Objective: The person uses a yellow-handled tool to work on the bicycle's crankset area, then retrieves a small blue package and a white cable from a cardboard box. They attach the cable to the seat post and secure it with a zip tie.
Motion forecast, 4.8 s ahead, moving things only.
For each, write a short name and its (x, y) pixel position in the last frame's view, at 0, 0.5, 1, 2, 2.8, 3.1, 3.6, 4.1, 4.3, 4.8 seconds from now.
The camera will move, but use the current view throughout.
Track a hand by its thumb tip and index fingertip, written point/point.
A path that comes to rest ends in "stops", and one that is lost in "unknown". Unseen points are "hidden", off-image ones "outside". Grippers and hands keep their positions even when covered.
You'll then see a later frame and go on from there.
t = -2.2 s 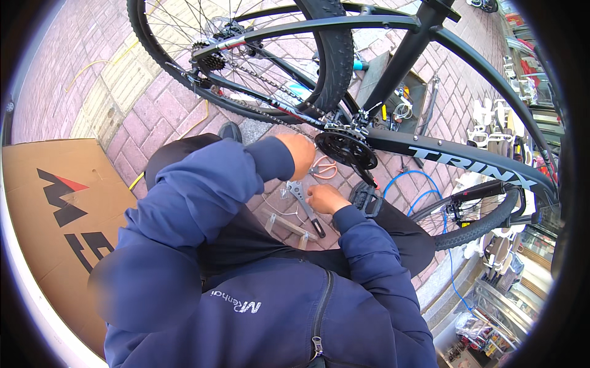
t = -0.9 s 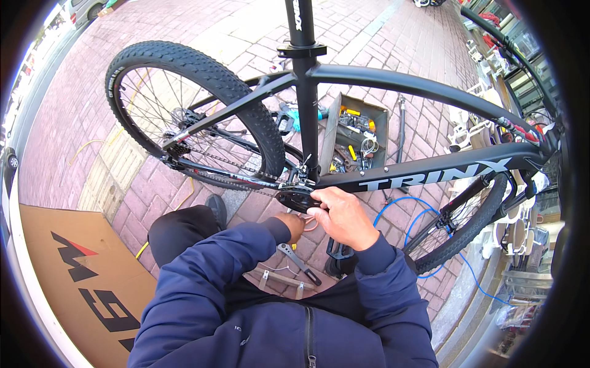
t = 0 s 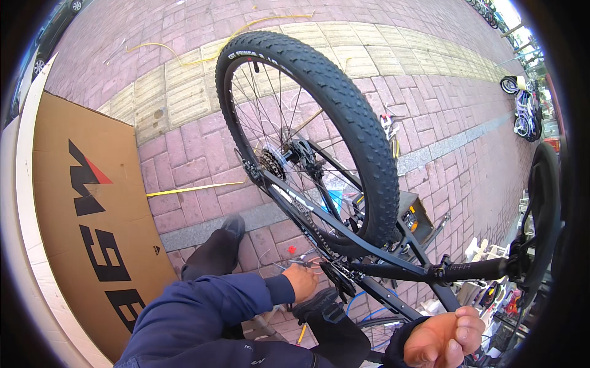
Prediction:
blue package with clear plastic wrap: (332, 201) (332, 201) (332, 201) (332, 201) (332, 201) (332, 201) (332, 201) (332, 201) (328, 206) (344, 201)
left hand: (306, 288)/(310, 279) (216, 289)/(212, 272) (64, 233)/(45, 217) (109, 63)/(111, 67) outside outside (371, 47)/(381, 58) (406, 58)/(413, 72) (410, 65)/(418, 79) (403, 61)/(409, 73)
right hand: (428, 358)/(455, 341) (346, 151)/(377, 116) (350, 163)/(373, 151) (329, 134)/(350, 176) (301, 114)/(328, 152) (297, 103)/(322, 142) (337, 105)/(327, 124) (317, 179)/(315, 209) (308, 186)/(311, 206) (325, 186)/(323, 187)

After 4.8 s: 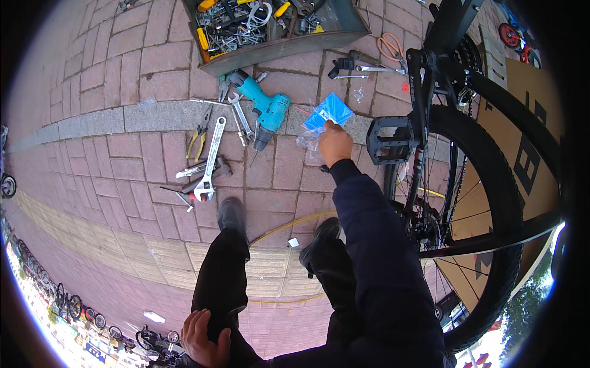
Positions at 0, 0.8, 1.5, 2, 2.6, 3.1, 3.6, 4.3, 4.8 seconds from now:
blue package with clear plastic wrap: (328, 114) (318, 125) (284, 305) (291, 306) (299, 315) (284, 321) outside outside outside
yellow packing strap: (304, 218) (304, 218) (304, 218) (320, 225) (319, 256) (323, 286) (416, 315) outside (456, 354)
white zip tie scraps: hidden hidden (367, 213) (367, 213) (364, 228) (382, 318) outside hidden outside
left hand: (225, 331)/(206, 313) (229, 323)/(213, 304) (273, 310)/(271, 306) (280, 316)/(282, 308) (283, 325)/(289, 315) (274, 315)/(271, 305) outside outside outside/(458, 362)
right hand: (324, 133)/(326, 132) (332, 126)/(342, 114) (327, 221)/(330, 221) (351, 206)/(352, 210) (355, 218)/(355, 222) (367, 303)/(365, 304) (387, 338)/(384, 338) outside (456, 359)/(450, 359)

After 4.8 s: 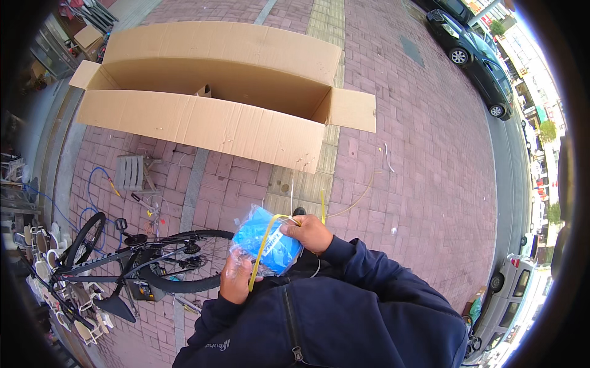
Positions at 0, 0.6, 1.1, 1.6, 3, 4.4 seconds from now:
blue package with clear plastic wrap: (265, 241) (283, 162) (346, 65) outside hidden hidden
yellow packing strap: (269, 230) (316, 170) (253, 89) (198, 28) hidden hidden
white zip tie scraps: (292, 210) (294, 118) (234, 22) outside hidden hidden
white zip ties: hidden hidden hidden hidden (157, 162) (190, 164)
left hand: (248, 260)/(250, 250) (297, 181)/(268, 162) (217, 133)/(224, 136) (193, 150)/(195, 150) (187, 247)/(191, 250) (193, 172)/(194, 176)
right hand: (282, 227)/(282, 233) (282, 164)/(279, 166) (326, 56)/(319, 56) outside (195, 95)/(198, 78) (244, 24)/(252, 7)

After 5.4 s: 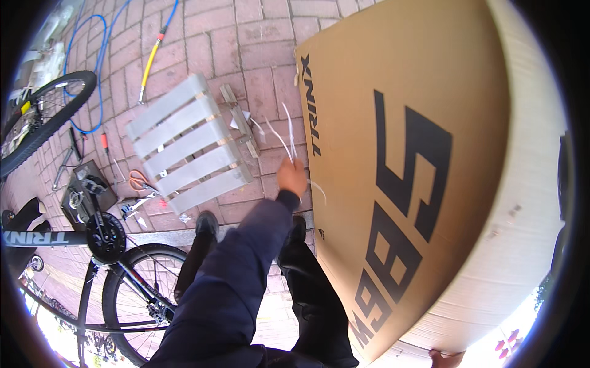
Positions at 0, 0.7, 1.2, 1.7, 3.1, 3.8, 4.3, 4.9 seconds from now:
large cardboard bicycle box: (415, 184) (415, 184) (415, 184) (372, 225) (348, 291) (332, 272) (315, 327) (291, 354)
white zip ties: (289, 143) (470, 331) (396, 294) hidden hidden hidden hidden hidden
left hand: (292, 156)/(290, 161) outside (416, 290)/(407, 253) (363, 217)/(343, 199) (369, 325)/(348, 323) (461, 216)/(457, 207) (375, 326)/(369, 321) (301, 361)/(296, 357)
right hand: (434, 346)/(452, 339) (347, 334)/(368, 331) (335, 328)/(358, 319) (334, 356)/(331, 350) (289, 365)/(280, 358) (206, 339)/(199, 334) (198, 344)/(191, 337) (190, 338)/(187, 332)

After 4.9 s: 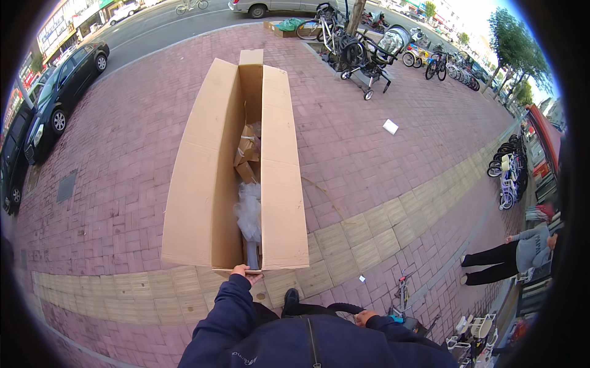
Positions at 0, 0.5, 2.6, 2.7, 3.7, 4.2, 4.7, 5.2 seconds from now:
large cardboard bicycle box: (240, 170) (256, 113) (272, 36) (273, 36) hidden hidden hidden hidden
left hand: (247, 266)/(252, 266) (263, 179)/(266, 182) (275, 46)/(277, 53) (277, 49)/(277, 56) (285, 92)/(285, 94) (297, 140)/(300, 144) (310, 203)/(310, 204) (309, 208)/(308, 204)
right hand: (355, 319)/(355, 321) (348, 286)/(349, 291) (256, 108)/(254, 112) (252, 107)/(249, 111) (223, 119)/(219, 120) (215, 143)/(213, 147) (210, 181)/(209, 178) (190, 307)/(190, 308)

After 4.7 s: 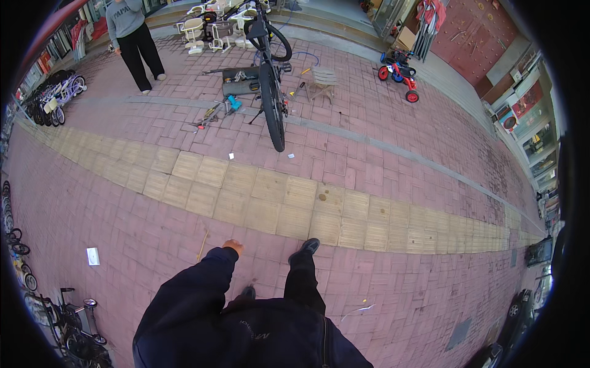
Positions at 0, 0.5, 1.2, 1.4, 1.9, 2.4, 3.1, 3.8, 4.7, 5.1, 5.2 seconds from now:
left hand: (240, 250)/(238, 249) (240, 248)/(238, 253) (288, 138)/(286, 141) (278, 151)/(276, 154) (307, 137)/(305, 141) (305, 85)/(304, 93) (292, 82)/(294, 86) (276, 75)/(275, 78) (271, 76)/(266, 76) stops
right hand: (333, 316)/(331, 320) (396, 202)/(395, 202) (389, 165)/(389, 169) (385, 149)/(386, 153) (342, 77)/(341, 80) (312, 56)/(313, 59) (287, 80)/(287, 81) (276, 79)/(275, 80) (262, 115)/(258, 116) (264, 115)/(264, 116) (265, 114)/(265, 115)

